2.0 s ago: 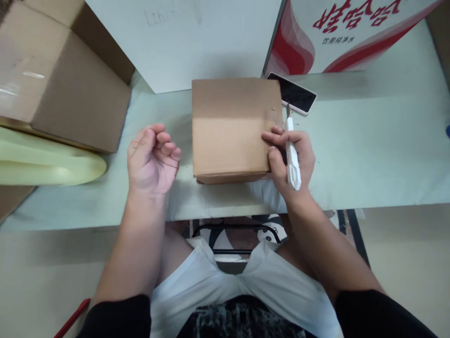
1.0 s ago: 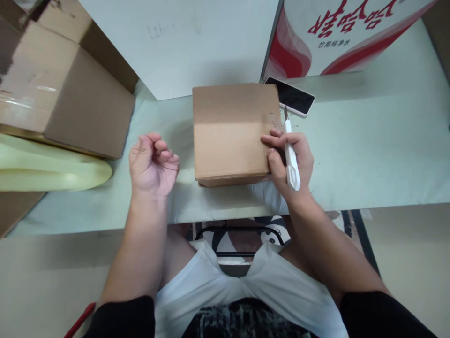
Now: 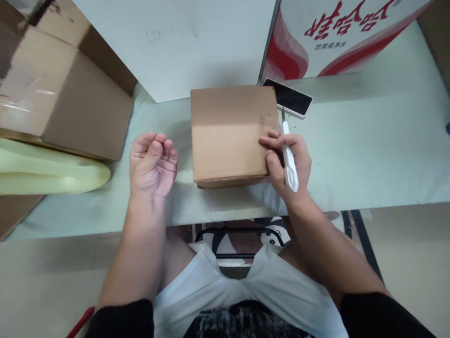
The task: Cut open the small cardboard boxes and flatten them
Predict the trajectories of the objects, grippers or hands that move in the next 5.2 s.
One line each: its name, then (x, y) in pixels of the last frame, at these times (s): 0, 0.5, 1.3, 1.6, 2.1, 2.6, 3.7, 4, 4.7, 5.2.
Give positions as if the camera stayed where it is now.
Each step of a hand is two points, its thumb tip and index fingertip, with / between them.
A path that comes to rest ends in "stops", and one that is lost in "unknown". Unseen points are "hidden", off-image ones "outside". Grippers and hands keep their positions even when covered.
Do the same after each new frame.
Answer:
small brown cardboard box: (234, 136) (234, 136) (234, 136) (234, 136) (236, 130) (236, 167) (235, 152) (229, 156) (208, 134) (203, 129)
white utility knife: (289, 156) (290, 156) (289, 156) (291, 152) (310, 143) (310, 142) (313, 149) (306, 145) (334, 150) (251, 188)
left hand: (160, 134)/(150, 137) (162, 134)/(154, 136) (169, 147)/(177, 164) (192, 156)/(197, 158) (208, 163)/(206, 134) (175, 146)/(183, 132) (154, 135)/(183, 130) (156, 147)/(179, 121) (135, 140)/(148, 119) (118, 143)/(142, 112)
right hand: (267, 153)/(272, 149) (267, 153)/(273, 148) (267, 153)/(273, 148) (270, 149)/(277, 144) (285, 144)/(308, 134) (287, 141)/(304, 133) (293, 140)/(313, 139) (287, 134)/(304, 135) (366, 149)/(343, 147) (240, 194)/(249, 181)

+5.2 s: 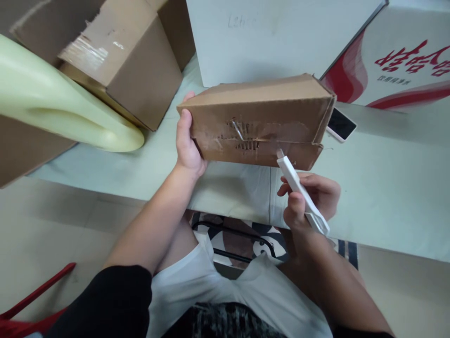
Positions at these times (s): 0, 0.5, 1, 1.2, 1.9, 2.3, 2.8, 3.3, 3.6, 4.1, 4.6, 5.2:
small brown cardboard box: (255, 122) (260, 122) (259, 123) (258, 124) (263, 131) (264, 132) (263, 132) (265, 132) (265, 133) (264, 133) (266, 134) (268, 140)
white utility knife: (301, 192) (301, 187) (293, 192) (290, 189) (289, 197) (293, 198) (298, 199) (298, 199) (298, 200) (296, 201) (293, 203) (286, 209)
left hand: (182, 111)/(203, 89) (180, 110)/(196, 96) (179, 109)/(196, 93) (178, 109)/(198, 95) (186, 112)/(203, 99) (190, 112)/(204, 99) (188, 111)/(204, 98) (192, 112)/(205, 100) (194, 113)/(206, 100) (195, 113)/(206, 100) (196, 113)/(207, 100) (210, 123)/(219, 105)
right hand: (286, 195)/(299, 184) (285, 197)/(303, 182) (272, 196)/(289, 187) (272, 196)/(288, 188) (270, 198)/(286, 191) (273, 201)/(289, 192) (281, 199)/(292, 192) (281, 199)/(292, 190) (279, 200)/(290, 191) (278, 201)/(289, 192) (274, 202)/(282, 195) (270, 208)/(273, 202)

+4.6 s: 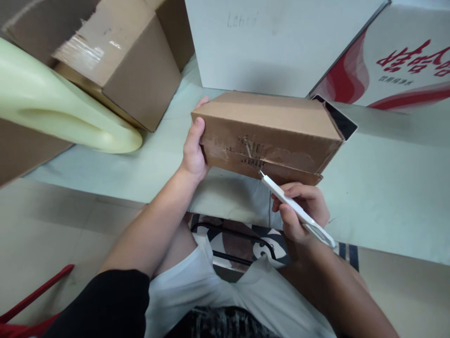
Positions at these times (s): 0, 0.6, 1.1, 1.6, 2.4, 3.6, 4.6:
small brown cardboard box: (266, 136) (269, 142) (268, 142) (265, 144) (284, 146) (281, 131) (262, 133)
white utility knife: (295, 207) (288, 212) (295, 217) outside (373, 175) (331, 172) (361, 169)
left hand: (195, 115)/(207, 101) (210, 125)/(220, 106) (204, 123)/(216, 104) (208, 124)/(218, 109) (216, 115)/(219, 122) (232, 132)/(219, 118) (212, 116)/(199, 128)
right hand: (275, 206)/(284, 198) (271, 212)/(275, 206) (278, 214)/(279, 206) (433, 180)/(430, 176) (354, 158)/(354, 156) (299, 163)/(328, 158) (336, 158)/(356, 160)

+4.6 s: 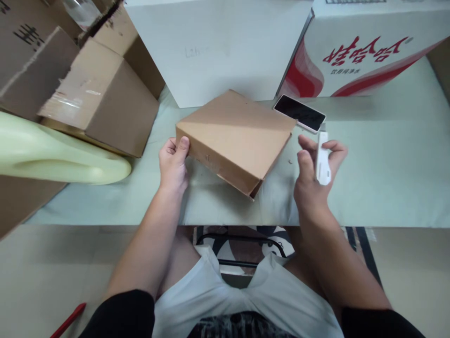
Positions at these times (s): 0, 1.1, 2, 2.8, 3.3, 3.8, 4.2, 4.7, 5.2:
small brown cardboard box: (236, 141) (240, 121) (241, 119) (241, 119) (241, 119) (241, 120) stops
white utility knife: (323, 158) (248, 195) (244, 192) (243, 190) (244, 191) (244, 191) (245, 190) (244, 189) (248, 188)
left hand: (184, 137)/(179, 148) (213, 149)/(201, 165) (211, 148)/(200, 164) (207, 147)/(200, 163) (207, 148)/(200, 163) (207, 149)/(200, 163) (207, 149)/(200, 164) (208, 150)/(202, 164) (210, 151)/(205, 164)
right hand: (300, 152)/(319, 151) (236, 197)/(234, 189) (238, 195)/(234, 190) (238, 194)/(231, 187) (238, 194)/(230, 189) (237, 194)/(230, 188) (236, 193)/(229, 188) (238, 192)/(228, 184) (241, 191)/(233, 183)

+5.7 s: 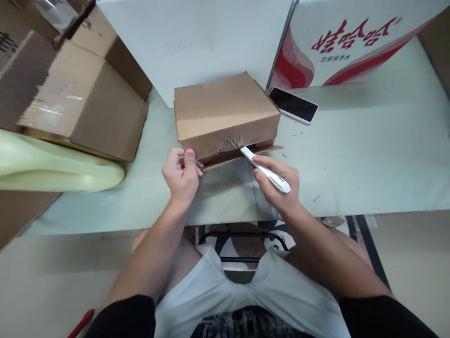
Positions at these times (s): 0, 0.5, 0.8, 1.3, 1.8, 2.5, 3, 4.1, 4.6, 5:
small brown cardboard box: (226, 119) (212, 117) (205, 125) (232, 168) (232, 144) (225, 145) (229, 142) (229, 166) (210, 153) (234, 171)
white utility knife: (266, 170) (313, 161) (323, 155) (302, 168) (309, 146) (305, 146) (307, 147) (319, 156) (293, 156) (297, 153)
left hand: (189, 148)/(188, 159) (163, 137)/(164, 153) (147, 135)/(152, 147) (169, 131)/(168, 149) (194, 147)/(155, 122) (224, 186)/(211, 166) (245, 194)/(231, 171) unknown
right hand: (254, 173)/(248, 164) (299, 158)/(298, 155) (299, 147)/(300, 139) (275, 184)/(275, 172) (280, 149)/(295, 151) (280, 147)/(292, 153) (283, 144)/(293, 151) (288, 153)/(284, 146) (272, 162)/(276, 144) (273, 159)/(276, 158)

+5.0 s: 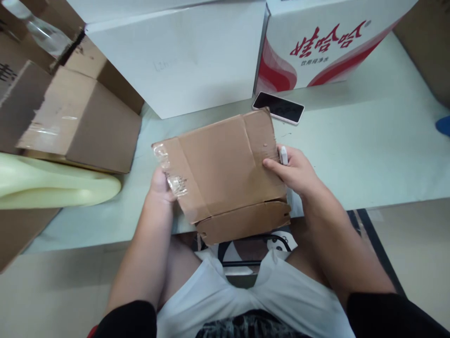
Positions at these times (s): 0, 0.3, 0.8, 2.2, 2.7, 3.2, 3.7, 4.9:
small brown cardboard box: (225, 177) (236, 160) (225, 132) (230, 138) (229, 138) (229, 138) (229, 139) (193, 104)
white utility knife: (283, 155) (296, 147) (296, 152) (292, 155) (291, 155) (291, 155) (290, 155) (288, 157)
right hand: (260, 163)/(264, 160) (269, 147)/(274, 146) (269, 152)/(267, 144) (270, 160)/(267, 151) (269, 161)/(266, 151) (269, 161)/(266, 152) (268, 159)/(265, 153) (264, 154)/(266, 154)

